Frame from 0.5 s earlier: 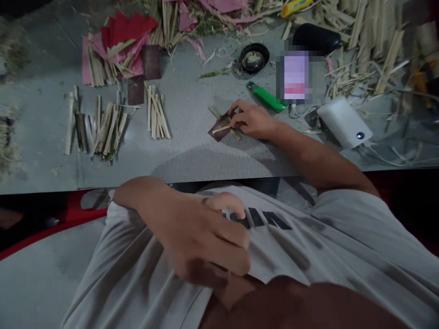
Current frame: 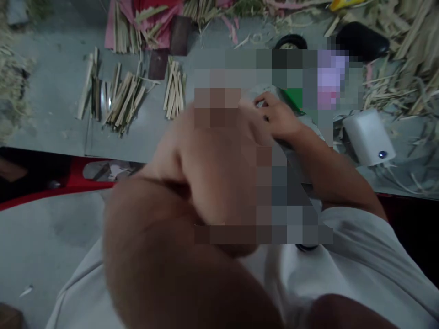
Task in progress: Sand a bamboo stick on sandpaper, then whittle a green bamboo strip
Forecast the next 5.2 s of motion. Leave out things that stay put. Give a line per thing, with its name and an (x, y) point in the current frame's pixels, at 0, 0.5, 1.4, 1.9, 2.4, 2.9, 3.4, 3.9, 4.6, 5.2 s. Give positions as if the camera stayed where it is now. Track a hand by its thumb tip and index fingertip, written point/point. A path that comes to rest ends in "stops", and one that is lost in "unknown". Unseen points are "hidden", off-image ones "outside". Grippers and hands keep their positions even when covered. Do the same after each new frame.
thin bamboo stick: (243, 119) (243, 120) (245, 122) (246, 122) (248, 110) (277, 69) (273, 91) (259, 108) (251, 117) (253, 112)
dark brown sandpaper piece: (239, 119) (239, 119) (243, 117) (243, 118) (244, 113) stops

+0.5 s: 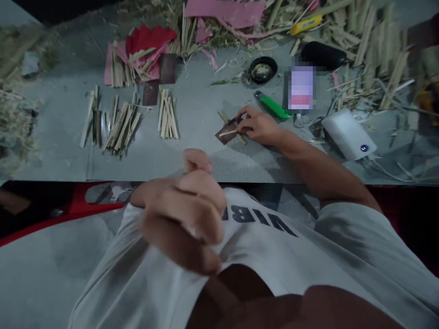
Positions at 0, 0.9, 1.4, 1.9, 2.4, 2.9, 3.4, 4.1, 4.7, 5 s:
thin bamboo stick: (232, 133) (234, 134) (236, 134) (235, 123) (252, 88) (253, 106) (245, 120) (239, 129) (240, 124) (240, 124)
dark brown sandpaper piece: (228, 132) (231, 130) (232, 130) (232, 126) stops
right hand: (242, 130)/(236, 132) (243, 130)/(239, 132) (244, 131)/(238, 133) (239, 122)/(241, 122) (254, 98)/(252, 98) (254, 97)/(247, 110) (249, 115)/(248, 113) (238, 124)/(244, 126) stops

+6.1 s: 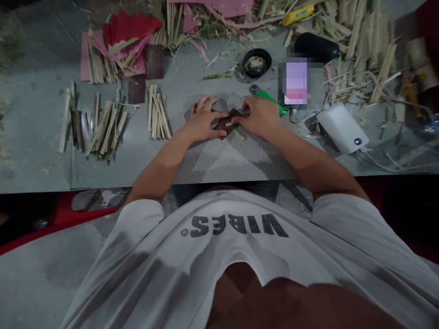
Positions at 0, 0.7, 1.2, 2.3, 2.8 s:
thin bamboo stick: (234, 122) (233, 125) (228, 129) (227, 130) (229, 126)

